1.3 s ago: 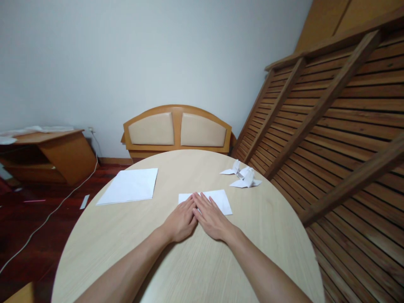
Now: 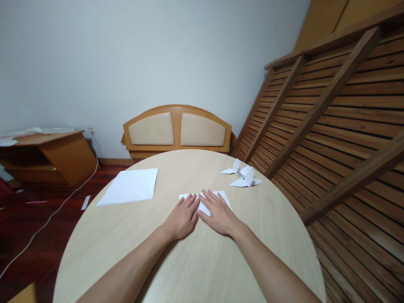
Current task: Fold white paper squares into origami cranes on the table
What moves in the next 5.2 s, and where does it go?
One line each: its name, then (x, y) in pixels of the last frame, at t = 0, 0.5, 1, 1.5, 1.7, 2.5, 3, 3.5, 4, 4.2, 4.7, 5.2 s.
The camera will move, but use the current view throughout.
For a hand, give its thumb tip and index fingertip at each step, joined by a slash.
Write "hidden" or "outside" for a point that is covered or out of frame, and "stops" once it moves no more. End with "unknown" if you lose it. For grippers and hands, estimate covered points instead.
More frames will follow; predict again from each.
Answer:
left hand: (198, 212)/(201, 198) (190, 207)/(185, 194) (195, 213)/(193, 198) (191, 206)/(191, 209) (191, 210)/(194, 207) (194, 221)/(198, 209) (194, 210)/(196, 198) (190, 203)/(188, 187) (194, 212)/(195, 196) (195, 213)/(194, 197) (199, 217)/(199, 199) (198, 217)/(197, 199)
right hand: (198, 212)/(198, 195) (211, 203)/(216, 191) (209, 202)/(209, 190) (202, 234)/(197, 205) (201, 234)/(196, 205) (199, 220)/(195, 214) (205, 205)/(199, 207) (208, 201)/(208, 189) (196, 216)/(193, 199) (200, 211)/(201, 196) (198, 216)/(197, 198) (210, 212)/(212, 194)

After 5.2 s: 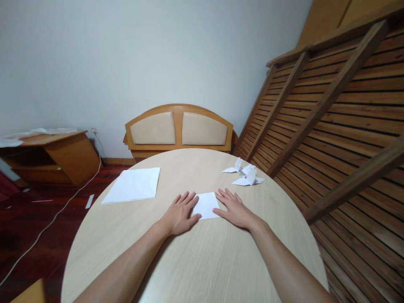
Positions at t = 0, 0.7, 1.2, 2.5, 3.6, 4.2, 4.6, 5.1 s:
folded white paper sheet: (206, 205) (204, 200) (202, 189) (208, 213) (199, 212) (200, 209) (199, 209) (199, 204)
left hand: (200, 215)/(199, 197) (194, 198)/(195, 190) (190, 191)/(189, 191) (196, 208)/(197, 189) (194, 197)/(195, 193) (193, 197)/(196, 192) (193, 195)/(195, 194) (190, 193)/(190, 186)
right hand: (213, 210)/(214, 193) (214, 198)/(215, 202) (216, 194)/(215, 196) (215, 200)/(213, 190) (213, 196)/(212, 189) (212, 202)/(211, 190) (212, 200)/(209, 193) (215, 195)/(216, 180)

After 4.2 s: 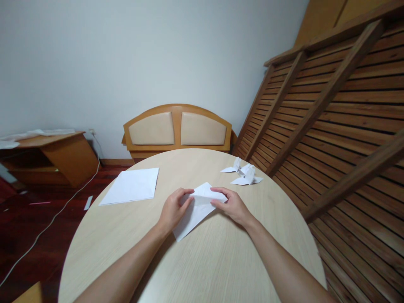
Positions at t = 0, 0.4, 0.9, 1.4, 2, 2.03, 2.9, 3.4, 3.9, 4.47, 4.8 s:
folded white paper sheet: (198, 209) (197, 209) (198, 204) (196, 205) (194, 196) (194, 196) (196, 197) (197, 195) (204, 199) (201, 202) (201, 199)
left hand: (192, 197)/(194, 192) (191, 195)/(193, 194) (188, 193)/(188, 186) (186, 192)/(189, 192) (194, 203)/(192, 207) (194, 204)/(192, 208) (194, 208)/(200, 200) (188, 202)/(199, 200) (186, 197)/(194, 196) (189, 201)/(200, 200) (197, 208)/(207, 204)
right hand: (211, 202)/(210, 190) (211, 200)/(207, 193) (214, 195)/(214, 180) (218, 191)/(215, 190) (212, 200)/(211, 204) (212, 200)/(211, 204) (209, 209)/(205, 190) (221, 202)/(210, 200) (220, 196)/(216, 196) (211, 202)/(206, 199) (205, 203)/(202, 204)

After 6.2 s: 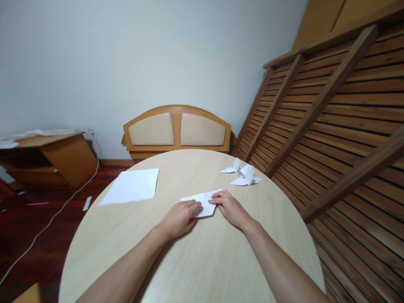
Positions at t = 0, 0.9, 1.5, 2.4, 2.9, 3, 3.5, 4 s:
left hand: (193, 217)/(204, 209) (204, 226)/(211, 212) (202, 228)/(209, 209) (200, 208)/(199, 210) (195, 206)/(202, 196) (198, 211)/(204, 199) (204, 216)/(202, 199) (200, 215)/(200, 198)
right hand: (217, 202)/(207, 202) (208, 205)/(206, 193) (211, 200)/(213, 189) (208, 205)/(205, 205) (209, 204)/(211, 212) (209, 204)/(209, 209) (206, 209)/(201, 197) (201, 213)/(198, 196)

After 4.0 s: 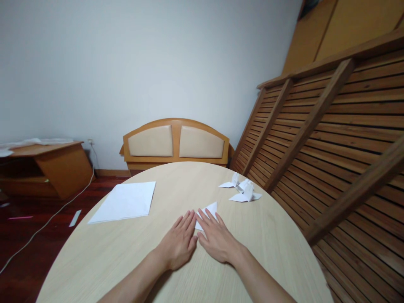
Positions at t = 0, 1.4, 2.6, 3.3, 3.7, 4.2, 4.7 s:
folded white paper sheet: (203, 216) (200, 218) (201, 222) (195, 221) (192, 212) (192, 210) (193, 216)
left hand: (197, 236)/(198, 216) (197, 231)/(196, 215) (190, 228)/(196, 215) (192, 216)/(191, 217) (196, 214)/(190, 218) (198, 219)/(196, 215) (196, 218)/(194, 213)
right hand: (198, 234)/(195, 214) (196, 256)/(198, 224) (202, 229)/(208, 200) (204, 218)/(206, 197) (198, 222)/(193, 208) (196, 224)/(193, 207) (196, 225)/(192, 208)

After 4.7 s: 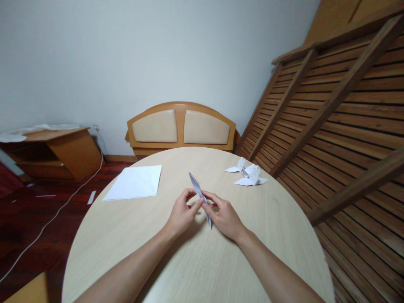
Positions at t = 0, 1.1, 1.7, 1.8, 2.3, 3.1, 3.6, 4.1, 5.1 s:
folded white paper sheet: (200, 196) (198, 192) (200, 200) (199, 200) (198, 205) (208, 201) (209, 212) (205, 213) (207, 209)
left hand: (203, 199)/(201, 194) (204, 200)/(199, 193) (198, 201)/(196, 193) (198, 200)/(195, 190) (198, 197)/(199, 186) (198, 203)/(206, 191) (201, 194)/(199, 189) (196, 191)/(195, 197) (200, 195)/(197, 197)
right hand: (203, 204)/(199, 190) (205, 206)/(199, 190) (211, 202)/(202, 183) (210, 203)/(202, 183) (202, 206)/(196, 189) (217, 194)/(212, 186) (214, 200)/(207, 195) (216, 201)/(214, 197) (211, 196)/(213, 188)

